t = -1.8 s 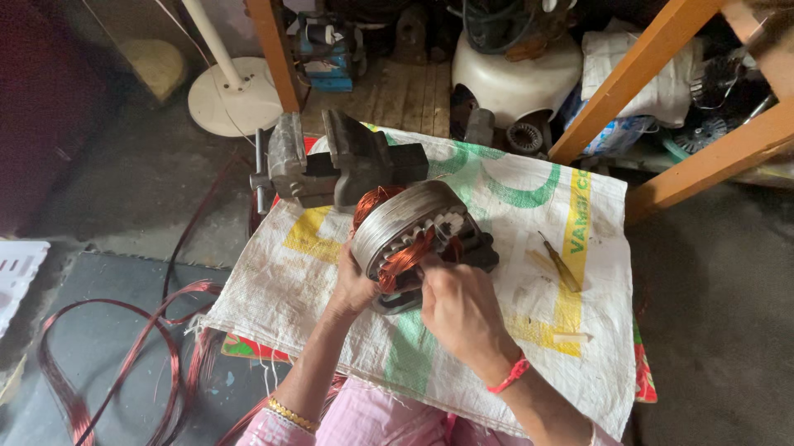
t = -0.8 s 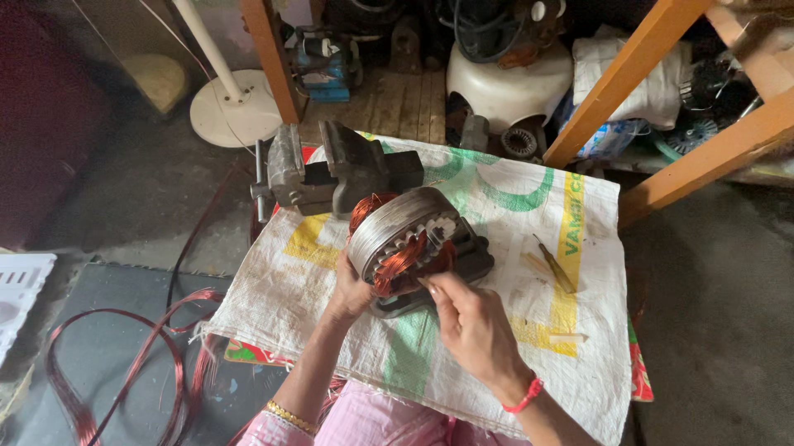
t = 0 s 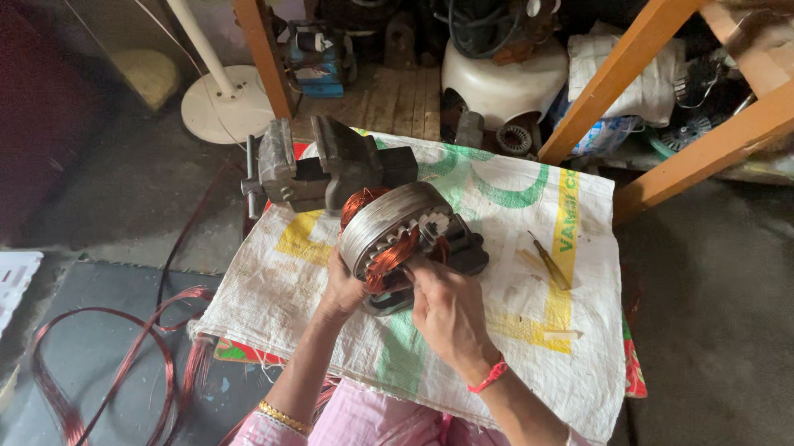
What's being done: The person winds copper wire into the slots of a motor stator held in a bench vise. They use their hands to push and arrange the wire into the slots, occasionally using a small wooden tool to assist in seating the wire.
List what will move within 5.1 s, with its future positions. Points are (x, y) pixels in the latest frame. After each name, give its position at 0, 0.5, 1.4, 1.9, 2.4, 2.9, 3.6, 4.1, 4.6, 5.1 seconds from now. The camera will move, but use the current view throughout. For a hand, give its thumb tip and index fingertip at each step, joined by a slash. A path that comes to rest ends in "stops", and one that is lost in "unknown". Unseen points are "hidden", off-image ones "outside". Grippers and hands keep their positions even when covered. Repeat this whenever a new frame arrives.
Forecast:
flat wooden stick tool: (413, 273) (411, 270) hidden hidden (411, 268) (419, 275) (483, 275) (501, 291) stops
right hand: (420, 279)/(407, 259) (426, 289)/(418, 270) (409, 251)/(413, 260) (413, 253)/(413, 256) (416, 285)/(413, 269) (428, 284)/(420, 275) (495, 281)/(492, 268) (399, 287)/(410, 253) (411, 278)/(406, 267) (406, 278)/(407, 268)

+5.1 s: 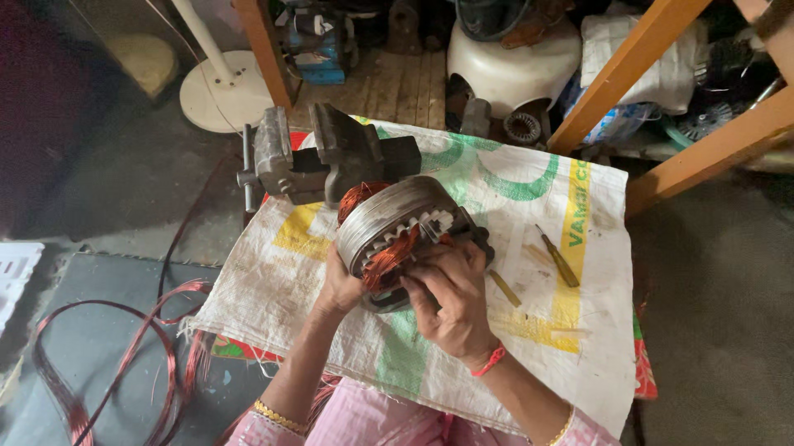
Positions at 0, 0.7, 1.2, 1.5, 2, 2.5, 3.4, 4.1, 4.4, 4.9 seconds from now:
left hand: (394, 265)/(384, 231) (394, 275)/(383, 233) (353, 269)/(367, 244) (356, 212)/(375, 205) (380, 205)/(397, 195) (383, 212)/(398, 200) (381, 211)/(396, 202) (371, 202)/(386, 197) (365, 202)/(379, 199) (372, 209)/(388, 204)
right hand: (408, 282)/(409, 271) (406, 275)/(415, 264) (415, 277)/(419, 262) (411, 289)/(411, 255) (418, 286)/(413, 259) (426, 288)/(408, 269) (410, 276)/(412, 272) (403, 284)/(410, 282) (407, 286)/(408, 275) (404, 285)/(403, 271)

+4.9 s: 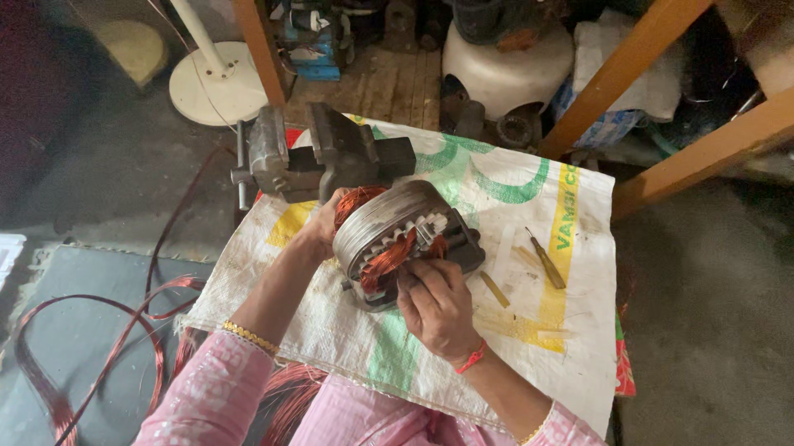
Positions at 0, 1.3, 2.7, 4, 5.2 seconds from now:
flat wooden stick tool: (495, 290) (495, 290) (495, 290) hidden (401, 273)
right hand: (401, 282)/(401, 269) (403, 270)/(434, 255) (415, 276)/(442, 221) (410, 261)/(413, 260) (411, 293)/(406, 273)

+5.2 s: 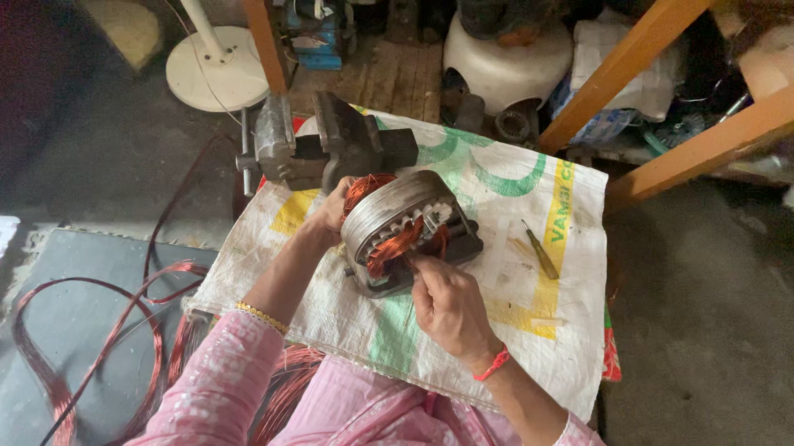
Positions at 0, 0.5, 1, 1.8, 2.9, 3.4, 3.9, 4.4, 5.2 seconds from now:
left hand: (378, 195)/(393, 191) (376, 196)/(391, 191) (374, 206)/(389, 182) (388, 204)/(399, 191) stops
right hand: (417, 277)/(413, 258) (428, 269)/(424, 254) (411, 247)/(416, 256) (415, 253)/(417, 257) (417, 269)/(412, 259) (432, 263)/(424, 255) (414, 261)/(407, 253) (424, 278)/(422, 271) (418, 247)/(414, 245)

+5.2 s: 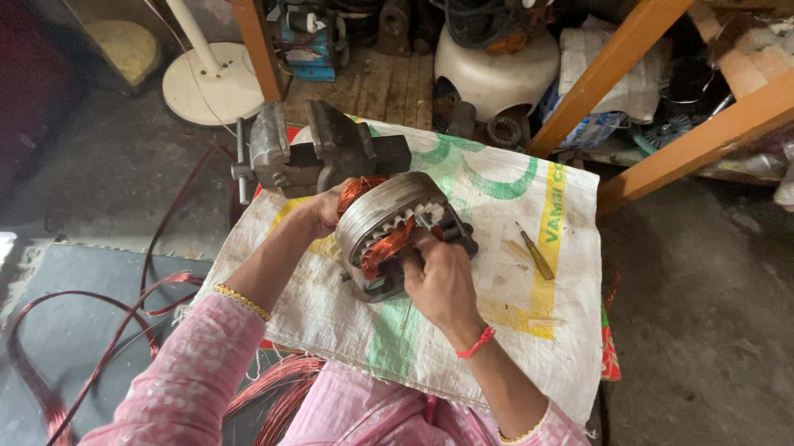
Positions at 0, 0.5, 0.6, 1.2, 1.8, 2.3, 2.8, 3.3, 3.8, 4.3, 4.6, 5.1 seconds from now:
motor stator with copper windings: (392, 223) (389, 222) (390, 223) (391, 224) (392, 228) (389, 224) (391, 227) (391, 224) (386, 206) (385, 210) (379, 220) (396, 208)
flat wooden stick tool: (403, 259) (403, 258) (403, 259) (411, 246) (432, 269) (485, 251) stops
left hand: (378, 211)/(392, 189) (377, 198)/(392, 192) (380, 204)/(393, 194) (376, 208)/(392, 193) (385, 212)/(388, 193) (376, 205)/(389, 198) (373, 216)/(390, 200) (376, 227)/(392, 192) (364, 193)/(379, 192) (381, 222)/(382, 198) (356, 229)/(356, 209) (373, 241)/(330, 191)
right hand: (410, 247)/(406, 245) (408, 266)/(403, 262) (411, 275)/(409, 267) (420, 254)/(415, 249) (438, 288)/(436, 283) (395, 283)/(408, 260) (398, 266)/(407, 267) (409, 269)/(410, 264) (452, 261)/(476, 229) (379, 231)/(396, 207) (402, 237)/(398, 209) (438, 186)/(404, 169)

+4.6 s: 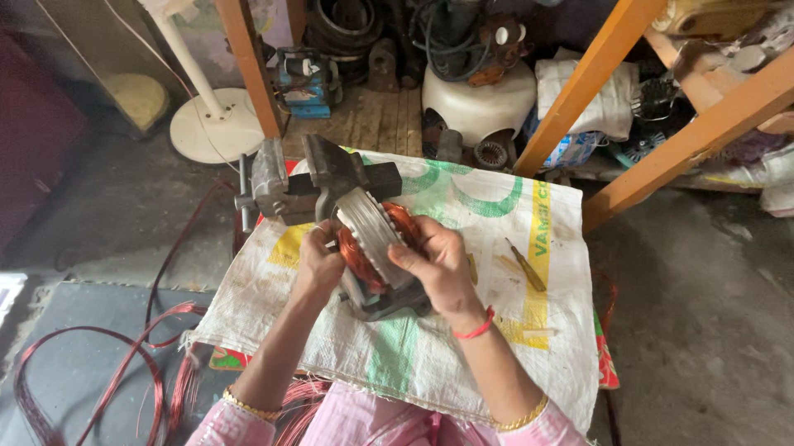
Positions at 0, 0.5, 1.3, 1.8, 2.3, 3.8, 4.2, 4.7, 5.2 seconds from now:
motor stator with copper windings: (373, 240) (387, 228) (387, 231) (380, 233) (387, 235) (385, 239) (384, 240) (375, 238) (374, 236)
small pale wooden wedge: (537, 333) (537, 333) (537, 333) (537, 333) (537, 333) (537, 333) (537, 333) (537, 333) (554, 333)
left hand: (354, 250)/(353, 232) (367, 260)/(327, 215) (377, 272)/(341, 248) (374, 278)/(334, 249) (385, 278)/(341, 257) (367, 232)/(376, 225) (363, 233)/(371, 224) (358, 228)/(364, 217) (359, 227)/(368, 218)
right hand: (392, 252)/(388, 227) (424, 204)/(393, 191) (414, 174)/(382, 179) (494, 206)/(474, 206) (441, 219)/(430, 196) (404, 254)/(420, 218) (405, 260)/(416, 226) (449, 274)/(461, 244) (563, 333)/(566, 314)

